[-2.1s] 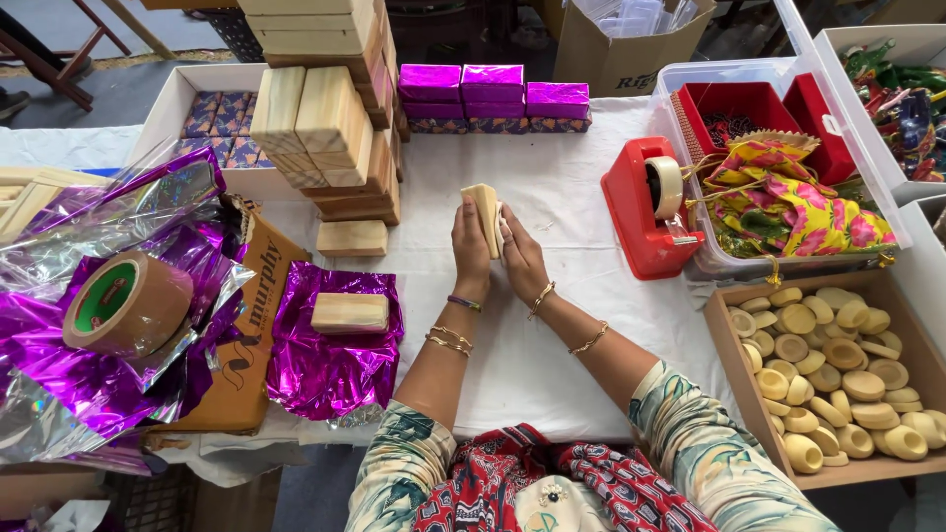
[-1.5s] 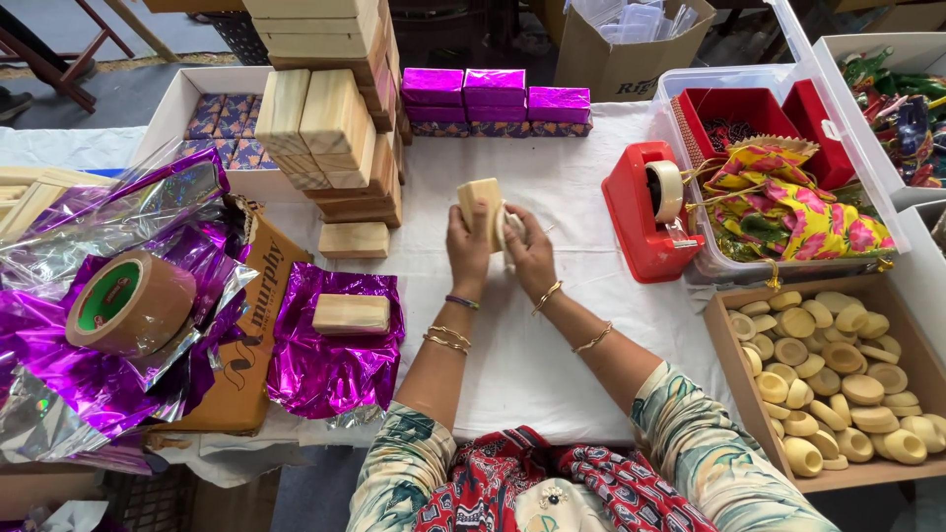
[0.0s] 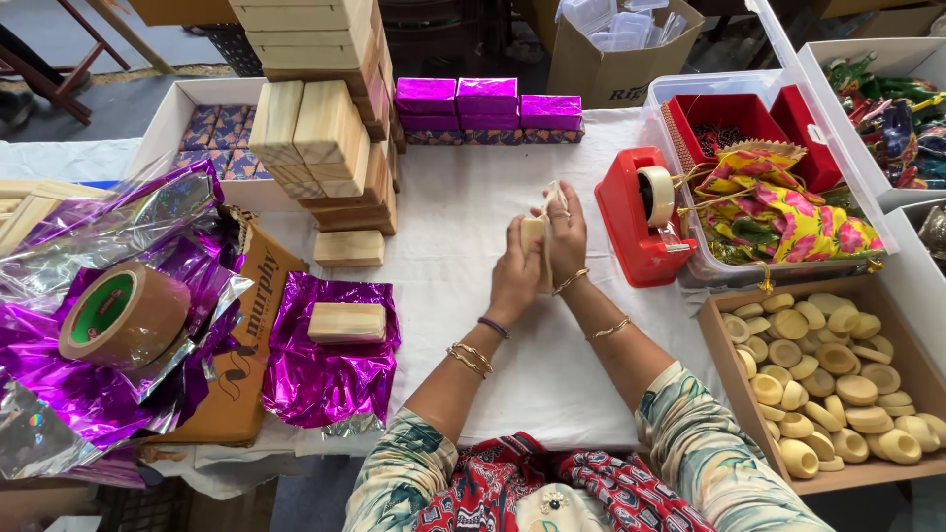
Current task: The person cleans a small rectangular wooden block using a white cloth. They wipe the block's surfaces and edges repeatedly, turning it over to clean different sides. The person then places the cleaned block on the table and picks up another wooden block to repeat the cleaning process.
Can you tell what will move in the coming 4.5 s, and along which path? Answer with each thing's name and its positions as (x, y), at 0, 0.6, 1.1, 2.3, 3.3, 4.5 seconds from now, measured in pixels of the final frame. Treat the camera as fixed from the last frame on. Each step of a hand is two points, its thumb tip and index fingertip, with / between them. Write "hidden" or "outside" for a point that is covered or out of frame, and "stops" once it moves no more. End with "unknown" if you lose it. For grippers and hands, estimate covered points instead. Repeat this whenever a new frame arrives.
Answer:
small rectangular wooden block: (535, 248) (504, 221) (478, 211) (512, 224) (498, 221) (474, 217)
small white cloth: (553, 201) (519, 223) (497, 232) (527, 222) (512, 231) (495, 239)
left hand: (536, 238)/(519, 215) (498, 218)/(477, 195) (470, 207)/(452, 184) (520, 226)/(504, 202) (495, 217)/(475, 196) (465, 213)/(445, 193)
right hand: (556, 201)/(558, 181) (514, 226)/(519, 207) (491, 242)/(496, 216) (534, 218)/(539, 201) (513, 227)/(512, 208) (491, 241)/(482, 232)

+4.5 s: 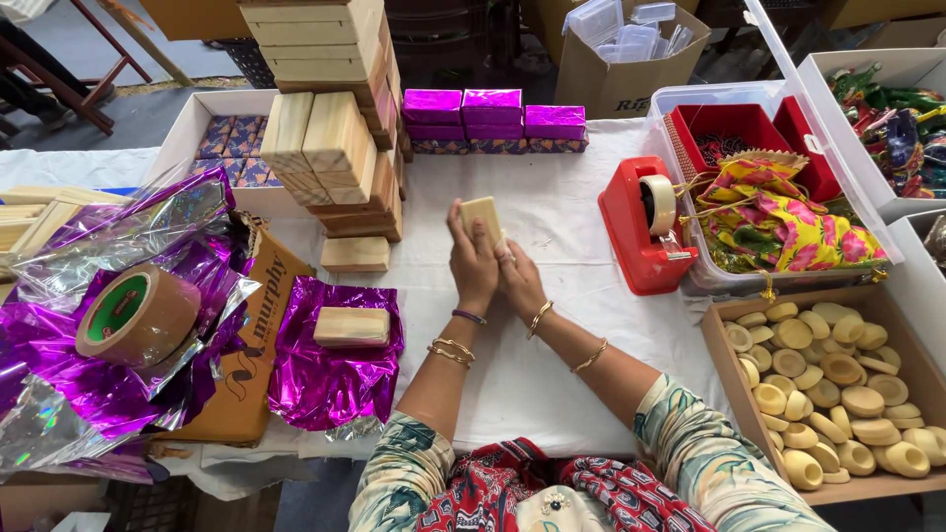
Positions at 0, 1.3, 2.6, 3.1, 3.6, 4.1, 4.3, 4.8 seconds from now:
small rectangular wooden block: (482, 225) (493, 228) (522, 245) (522, 251) (541, 245) (535, 252) stops
small white cloth: (503, 247) hidden (553, 221) hidden hidden hidden hidden hidden
left hand: (473, 221)/(455, 201) (485, 226)/(469, 208) (519, 262)/(510, 239) (522, 258)/(520, 247) (511, 261)/(509, 235) (519, 267)/(511, 241) (544, 277)/(524, 247) (543, 276)/(528, 248)
right hand: (498, 249)/(490, 240) (506, 245)/(509, 237) (534, 215)/(542, 216) (510, 248)/(515, 235) (498, 252)/(495, 239) (505, 250)/(505, 240) (542, 224)/(544, 226) (549, 220)/(551, 222)

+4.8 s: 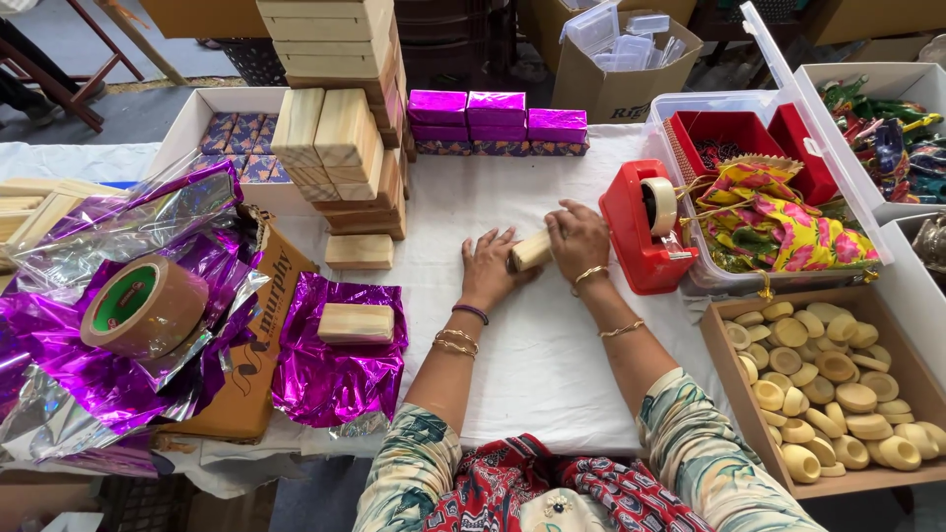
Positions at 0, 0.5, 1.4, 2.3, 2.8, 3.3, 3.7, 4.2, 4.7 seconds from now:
small rectangular wooden block: (535, 248) (533, 249) (527, 252) (541, 239) (539, 235) (542, 230) (534, 235) (524, 242) (525, 245)
left hand: (542, 272)/(526, 244) (542, 274)/(522, 243) (536, 275)/(521, 234) (517, 259)/(511, 234) (515, 262)/(509, 232) (516, 255)/(508, 229) (529, 268)/(518, 235) stops
right hand: (547, 216)/(550, 218) (540, 219)/(542, 218) (524, 230)/(523, 227) (506, 249)/(501, 235) (500, 247)/(498, 234) (501, 242)/(498, 221) (524, 226)/(525, 214) stops

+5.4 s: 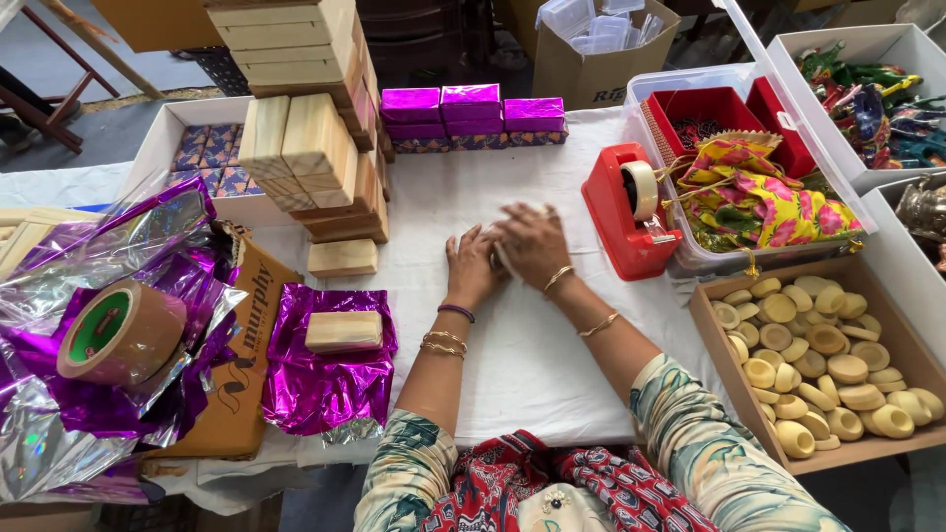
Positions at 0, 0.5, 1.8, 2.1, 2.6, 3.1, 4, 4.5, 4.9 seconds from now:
small rectangular wooden block: (507, 248) (510, 248) (520, 236) (518, 239) (515, 237) (524, 233) (518, 232) (508, 244) (517, 231)
left hand: (508, 264)/(502, 236) (516, 266)/(506, 232) (499, 254)/(497, 226) (528, 263)/(508, 237) (513, 269)/(503, 231) (511, 260)/(502, 225) (502, 256)/(497, 220) (511, 263)/(501, 229) (503, 264)/(500, 237)
right hand: (499, 239)/(494, 230) (505, 231)/(502, 221) (489, 243)/(487, 230) (521, 211)/(522, 207) (500, 234)/(498, 226) (497, 237)/(496, 227) (491, 236)/(490, 227) (499, 230)/(494, 224) (490, 240)/(487, 229)

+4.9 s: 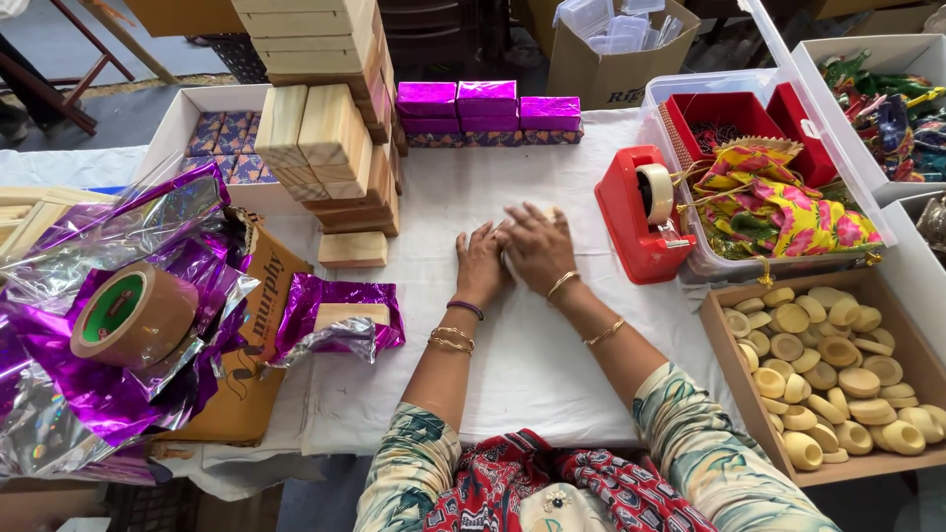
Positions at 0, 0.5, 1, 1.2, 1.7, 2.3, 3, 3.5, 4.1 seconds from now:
small white cloth: hidden hidden hidden (547, 244) (548, 246) (505, 230) (546, 245) (547, 241) hidden
left hand: (514, 263)/(513, 236) (511, 255)/(510, 223) (508, 254)/(510, 225) (536, 264)/(517, 232) (534, 264)/(518, 233) (519, 262)/(512, 229) (535, 262)/(518, 233) (534, 254)/(513, 211) (517, 262)/(503, 235)
right hand: (504, 240)/(501, 228) (504, 235)/(503, 228) (503, 241)/(499, 229) (538, 206)/(539, 203) (541, 206)/(540, 203) (514, 232)/(515, 229) (535, 211)/(536, 209) (542, 204)/(544, 204) (512, 236)/(514, 216)

